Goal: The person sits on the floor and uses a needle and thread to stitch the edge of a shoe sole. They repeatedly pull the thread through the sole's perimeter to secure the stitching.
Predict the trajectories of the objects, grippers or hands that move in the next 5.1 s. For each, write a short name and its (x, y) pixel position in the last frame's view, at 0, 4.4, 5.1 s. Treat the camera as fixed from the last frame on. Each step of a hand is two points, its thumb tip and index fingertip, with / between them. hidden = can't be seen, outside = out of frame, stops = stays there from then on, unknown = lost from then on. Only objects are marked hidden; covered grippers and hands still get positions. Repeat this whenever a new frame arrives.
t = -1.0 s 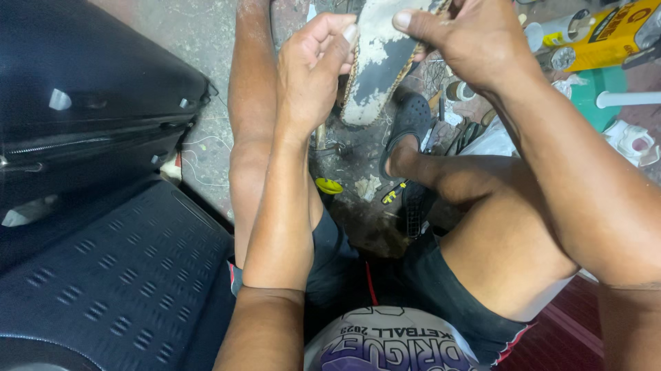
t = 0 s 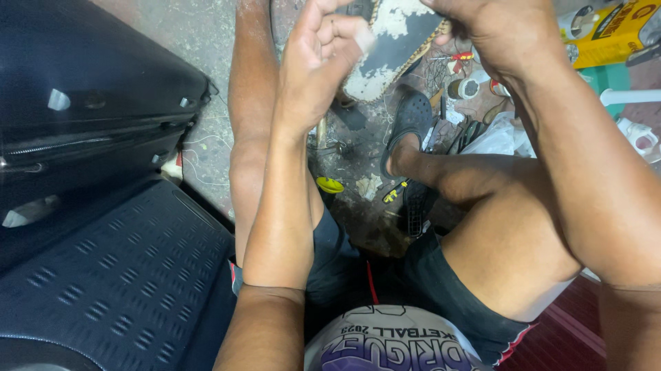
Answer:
worn sandal with peeling gray-and-white stitched sole: (395, 36) (373, 18) (383, 11)
left hand: (365, 45)/(357, 6) (364, 35)/outside (384, 43)/outside
right hand: outside/(429, 1) outside (418, 10)/(422, 1)

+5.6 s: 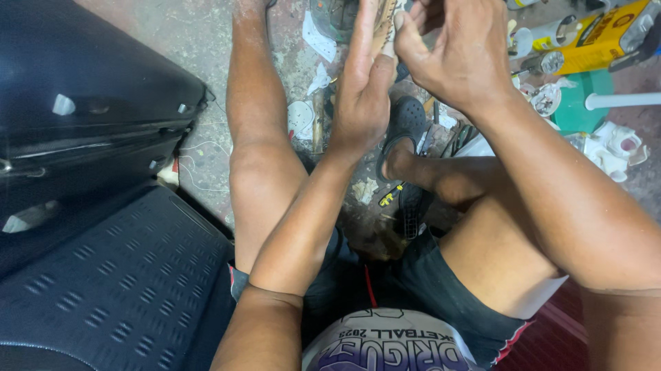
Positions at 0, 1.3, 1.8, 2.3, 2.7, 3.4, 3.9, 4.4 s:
worn sandal with peeling gray-and-white stitched sole: (386, 23) (386, 25) (382, 27) (381, 26) (382, 33) (391, 33) (382, 36) (379, 26)
left hand: (386, 55)/outside (381, 50)/outside (369, 41)/outside (363, 41)/outside (366, 43)/outside (370, 52)/outside (365, 46)/(372, 0) (356, 34)/outside
right hand: (414, 24)/(423, 14) (400, 17)/(395, 26) (387, 18)/(396, 39) (385, 20)/(406, 47) (390, 5)/(408, 45) (391, 1)/(405, 35) (387, 14)/(410, 39) (383, 27)/(398, 40)

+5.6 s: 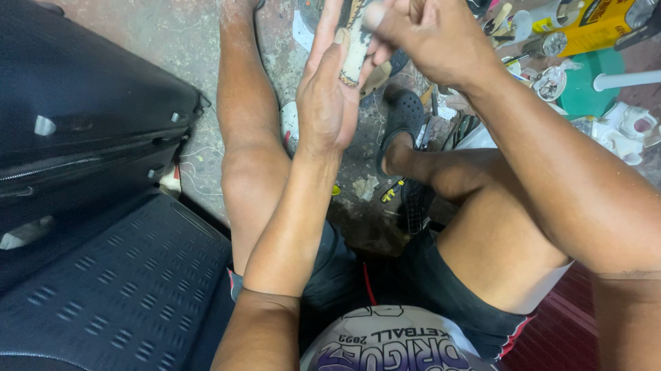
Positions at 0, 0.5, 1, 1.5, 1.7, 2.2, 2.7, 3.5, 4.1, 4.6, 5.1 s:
worn sandal with peeling gray-and-white stitched sole: (358, 31) (362, 31) (361, 32) (363, 35) (366, 30) (370, 37) (366, 38) (367, 36) (365, 36) (366, 20) (378, 19)
left hand: (340, 41)/outside (341, 43)/outside (338, 41)/outside (345, 40)/outside (344, 40)/outside (347, 41)/outside (347, 44)/outside (342, 48)/outside (344, 44)/outside (357, 38)/outside (335, 42)/outside
right hand: (366, 16)/(373, 36) (369, 8)/(370, 34) outside/(369, 31) (360, 4)/(372, 43) outside/(374, 29) (363, 1)/(378, 44) (361, 19)/(384, 22) (375, 26)/(384, 20) (369, 19)/(384, 17) outside/(381, 20) outside/(436, 5)

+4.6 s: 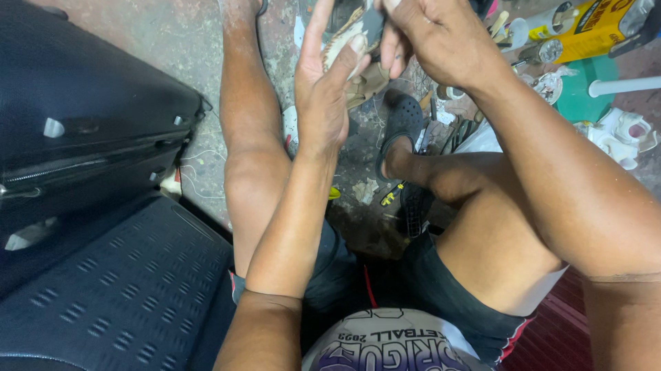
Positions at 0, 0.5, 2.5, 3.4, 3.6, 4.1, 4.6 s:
worn sandal with peeling gray-and-white stitched sole: (364, 28) (376, 27) (373, 34) (371, 24) (380, 46) (372, 61) (362, 43)
left hand: (355, 45)/outside (334, 49)/outside (365, 62)/(350, 8) (339, 53)/(315, 11) (337, 50)/(315, 3) (340, 46)/(348, 31) (347, 46)/(333, 14)
right hand: outside/(378, 27) outside/(432, 13) unknown

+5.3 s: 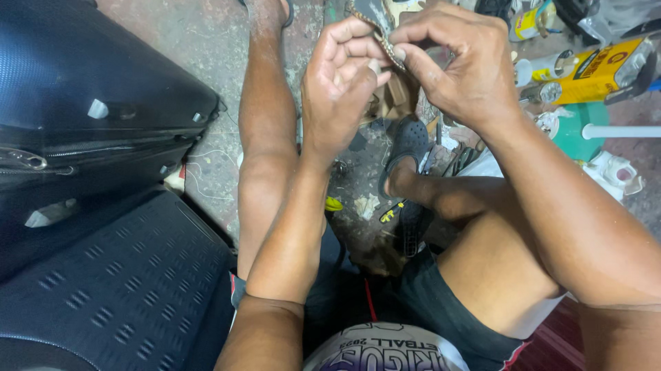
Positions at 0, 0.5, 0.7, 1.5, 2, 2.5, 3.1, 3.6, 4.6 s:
worn sandal with peeling gray-and-white stitched sole: (389, 57) (386, 73) (381, 72) (395, 69) (396, 73) (387, 57) (398, 64) (409, 73) (425, 70)
left hand: (378, 67)/(369, 26) (372, 63)/(352, 23) (374, 61)/(352, 25) (386, 65)/(370, 26) (382, 68)/(363, 26) (360, 57)/(347, 18) (356, 56)/(360, 28) (377, 61)/(377, 46) (375, 59)/(372, 67)
right hand: (407, 51)/(404, 43) (401, 58)/(405, 43) (398, 62)/(403, 52) (408, 61)/(420, 60) (412, 63)/(420, 59) (401, 62)/(427, 52) (414, 64)/(407, 63) (416, 51)/(424, 58) (429, 49)/(424, 42)

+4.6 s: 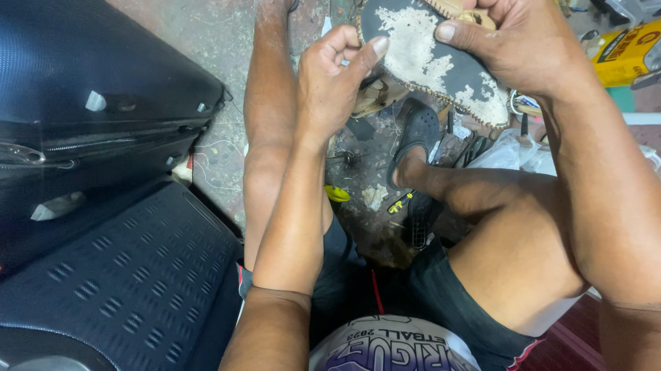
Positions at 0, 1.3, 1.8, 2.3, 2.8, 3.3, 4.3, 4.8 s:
worn sandal with peeling gray-and-white stitched sole: (434, 56) (445, 57) (448, 59) (453, 59) (456, 60) (464, 59) (458, 15) (455, 21)
left hand: (381, 45)/(378, 54) (385, 51)/(385, 61) (398, 66)/(391, 60) (396, 66)/(402, 54) (412, 73)/(412, 56) (405, 71)/(415, 58) (387, 43)/(392, 42) (420, 64)/(417, 52)
right hand: (438, 33)/(432, 27) (452, 34)/(459, 21) (453, 37)/(457, 26) (458, 33)/(463, 22) (459, 31)/(470, 32) (469, 32)/(474, 26) unknown

